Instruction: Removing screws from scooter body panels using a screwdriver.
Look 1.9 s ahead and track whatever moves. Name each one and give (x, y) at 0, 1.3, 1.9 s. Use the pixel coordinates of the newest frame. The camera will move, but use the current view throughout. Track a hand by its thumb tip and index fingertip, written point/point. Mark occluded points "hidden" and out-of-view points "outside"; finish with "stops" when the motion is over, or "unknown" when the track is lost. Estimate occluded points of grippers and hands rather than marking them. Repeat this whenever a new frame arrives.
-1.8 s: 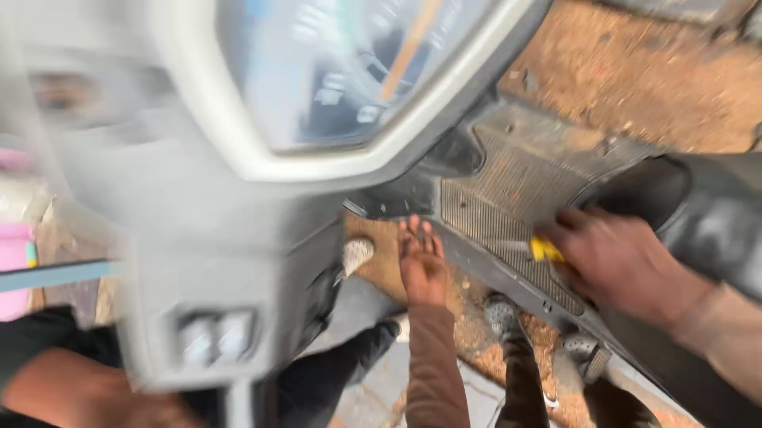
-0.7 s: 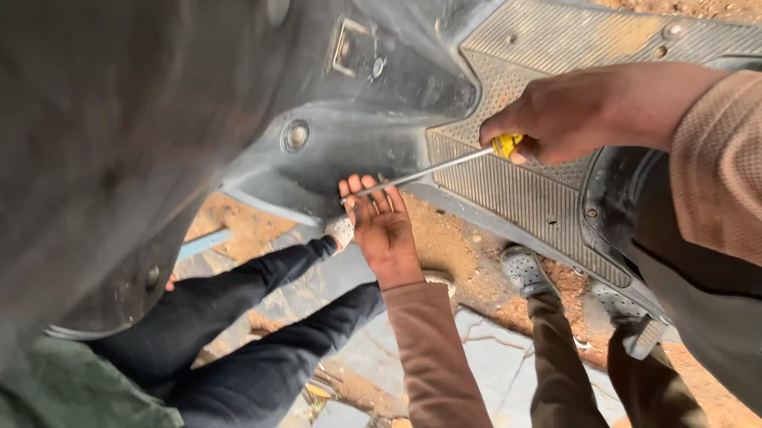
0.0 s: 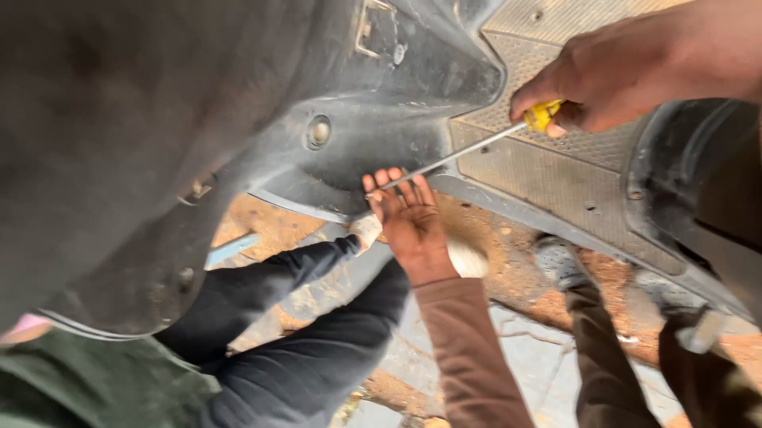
yellow-handled screwdriver: (532, 120) (501, 130) (513, 105)
left hand: (374, 192)/(366, 178) (440, 152)/(452, 147) (430, 172)/(443, 160)
right hand: (557, 126)/(522, 111) (533, 129)/(512, 95) (508, 124)/(488, 108)

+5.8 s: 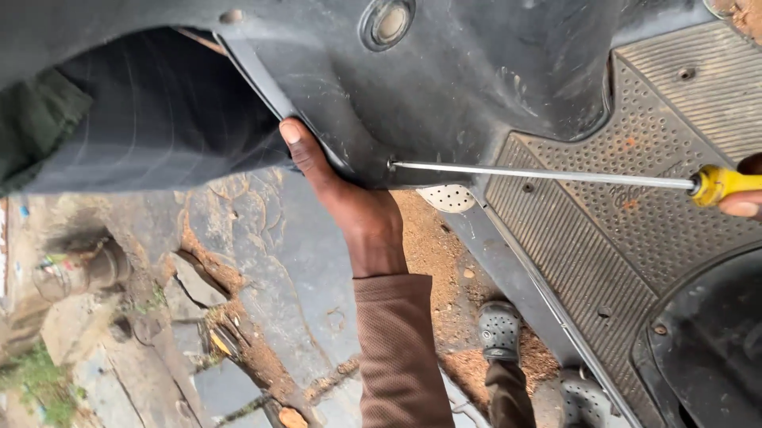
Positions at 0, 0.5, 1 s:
left hand: (294, 146)/(307, 109) (285, 151)/(299, 108) (302, 160)/(314, 122)

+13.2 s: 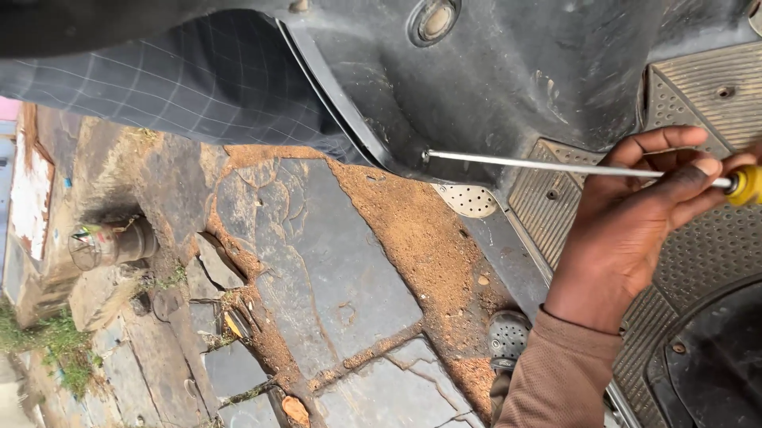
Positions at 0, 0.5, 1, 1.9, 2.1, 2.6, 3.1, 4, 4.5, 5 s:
yellow-handled screwdriver: (736, 184) (752, 164) (728, 175) outside outside outside (704, 272) (612, 288) (619, 293) (621, 297)
left hand: (700, 174)/(689, 160) (673, 153)/(666, 132) (657, 166)/(646, 145) (653, 212)/(627, 171) (702, 216)/(668, 164) (703, 214)/(665, 166) (508, 50)/(500, 24) (450, 78)/(445, 75) (451, 85)/(432, 73) (460, 92)/(446, 83)

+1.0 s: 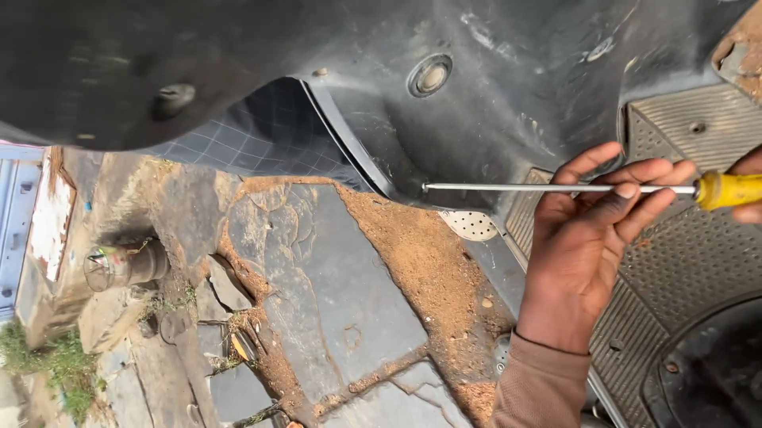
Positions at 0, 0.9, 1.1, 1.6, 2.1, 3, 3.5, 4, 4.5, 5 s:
yellow-handled screwdriver: (702, 190) outside outside outside (655, 268) (584, 286) (588, 290) (592, 294) (601, 292) (585, 312)
left hand: (627, 181)/(617, 162) (625, 221)/(603, 186) (661, 223)/(633, 179) (662, 221)/(631, 180) (489, 81)/(483, 60) (440, 105)/(436, 103) (441, 111)/(424, 101) (449, 117)/(437, 109) (451, 112)/(433, 70) (553, 252)/(630, 299)
right hand: (725, 217)/(712, 199) outside/(747, 233) outside outside (656, 341)/(620, 223) (609, 377)/(570, 247) (609, 357)/(561, 246) (616, 362)/(565, 256) (630, 350)/(576, 252) (618, 308)/(604, 358)

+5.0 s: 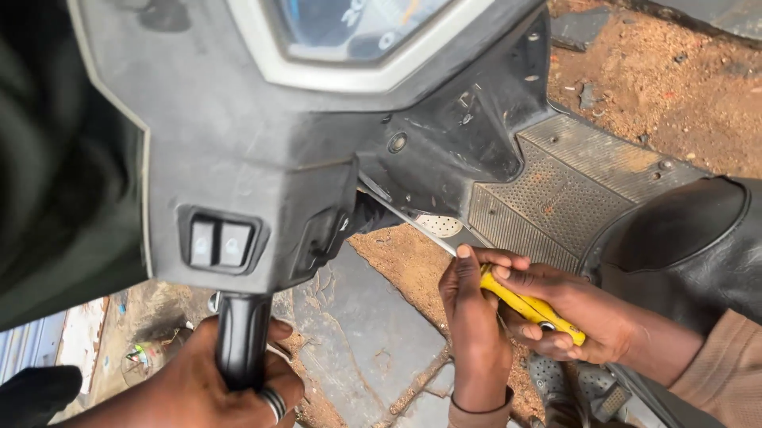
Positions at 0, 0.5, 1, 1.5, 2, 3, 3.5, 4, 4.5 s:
yellow-handled screwdriver: (487, 278) (486, 304) (495, 293) (499, 308) (501, 297) (505, 273) (492, 274) (480, 269) (482, 261)
left hand: (461, 248)/(503, 263) (455, 266)/(489, 295) (454, 257)/(496, 286) (460, 263)/(499, 300) (440, 237)/(481, 278) (493, 279)/(490, 236) (486, 276)/(475, 221) (487, 276)/(474, 234) (488, 273)/(479, 238)
right hand: (503, 272)/(506, 304) (496, 297)/(504, 355) (521, 292)/(516, 332) (513, 319)/(526, 370) (527, 299)/(520, 325) (527, 309)/(539, 307) (550, 318)/(543, 314) (538, 308)/(526, 305) (544, 289)/(537, 275)

